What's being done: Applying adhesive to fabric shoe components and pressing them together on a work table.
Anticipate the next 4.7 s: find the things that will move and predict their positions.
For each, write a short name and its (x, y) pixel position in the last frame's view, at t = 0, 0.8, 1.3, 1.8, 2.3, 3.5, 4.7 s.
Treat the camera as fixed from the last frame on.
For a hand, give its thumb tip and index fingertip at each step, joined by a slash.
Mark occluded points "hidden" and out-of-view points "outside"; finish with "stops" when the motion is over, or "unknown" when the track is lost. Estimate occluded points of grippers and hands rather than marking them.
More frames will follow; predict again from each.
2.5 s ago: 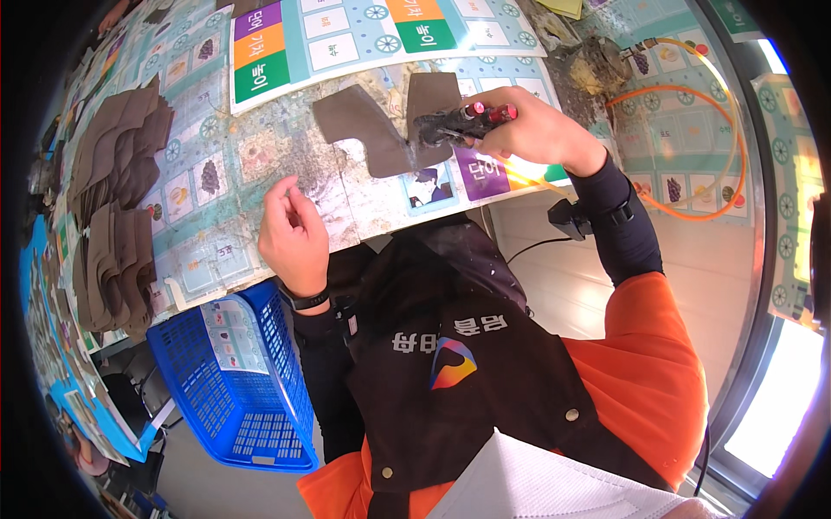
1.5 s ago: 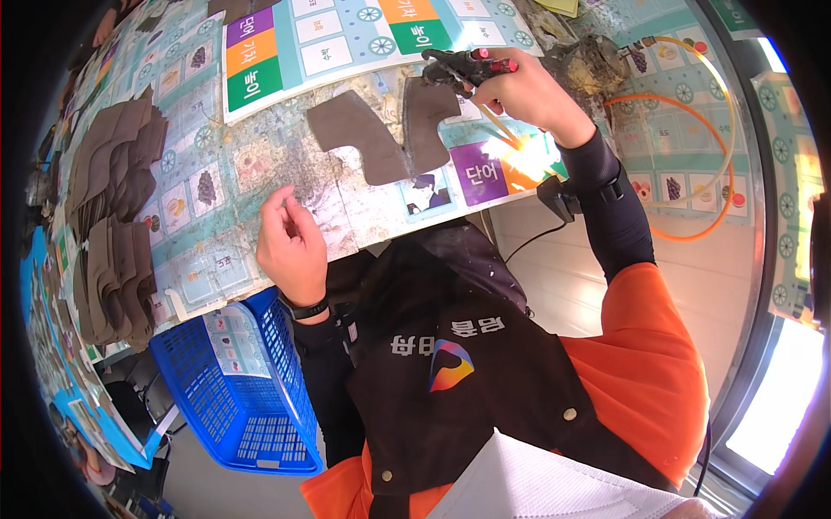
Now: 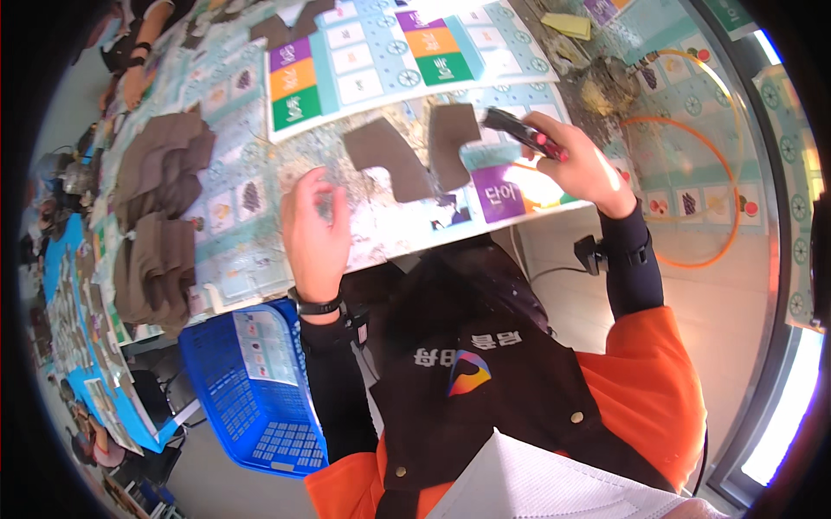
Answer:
black and red glue spray gun: (522, 132) (540, 139) (545, 141) stops
brown V-shaped fabric shoe piece: (415, 166) (400, 60) (336, 30) (327, 28) (314, 20) stops
brown V-shaped fabric shoe piece: hidden hidden hidden hidden hidden (114, 282) (320, 251)
left hand: (330, 190)/(314, 173) (331, 35)/(330, 18) (303, 11)/(290, 15) (294, 11)/(276, 10) (144, 256)/(126, 233) (130, 290)/(110, 307) (321, 253)/(307, 259)
right hand: (536, 156)/(528, 135) (532, 187)/(531, 165) (526, 195)/(528, 176) (525, 191)/(526, 175) (537, 175)/(539, 163) (300, 257)/(288, 250) (358, 189)/(360, 166)

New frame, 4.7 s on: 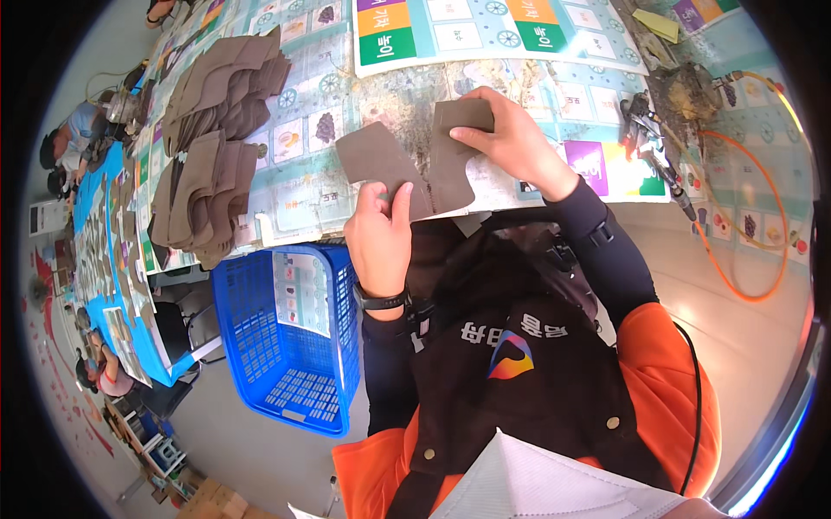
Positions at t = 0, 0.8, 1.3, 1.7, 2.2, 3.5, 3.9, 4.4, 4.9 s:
brown V-shaped fabric shoe piece: (422, 175) (442, 203) (465, 206) stops
brown V-shaped fabric shoe piece: hidden (217, 72) (168, 32) (479, 61) (439, 165) (458, 205) (459, 205) (462, 206) (447, 201)
left hand: (405, 186)/(387, 191) (214, 96)/(176, 109) (138, 51)/(137, 37) (463, 155)/(464, 123) (368, 156)/(346, 128) (394, 189)/(369, 176) (392, 190)/(368, 179) (391, 188)/(369, 176) (234, 240)/(212, 244)
right hand: (458, 129)/(462, 108) (488, 138)/(479, 110) (480, 103)/(482, 84) (450, 85)/(425, 59) (463, 130)/(469, 134) (501, 194)/(512, 209) (498, 200)/(514, 214) (502, 199)/(522, 212) (540, 175)/(549, 187)

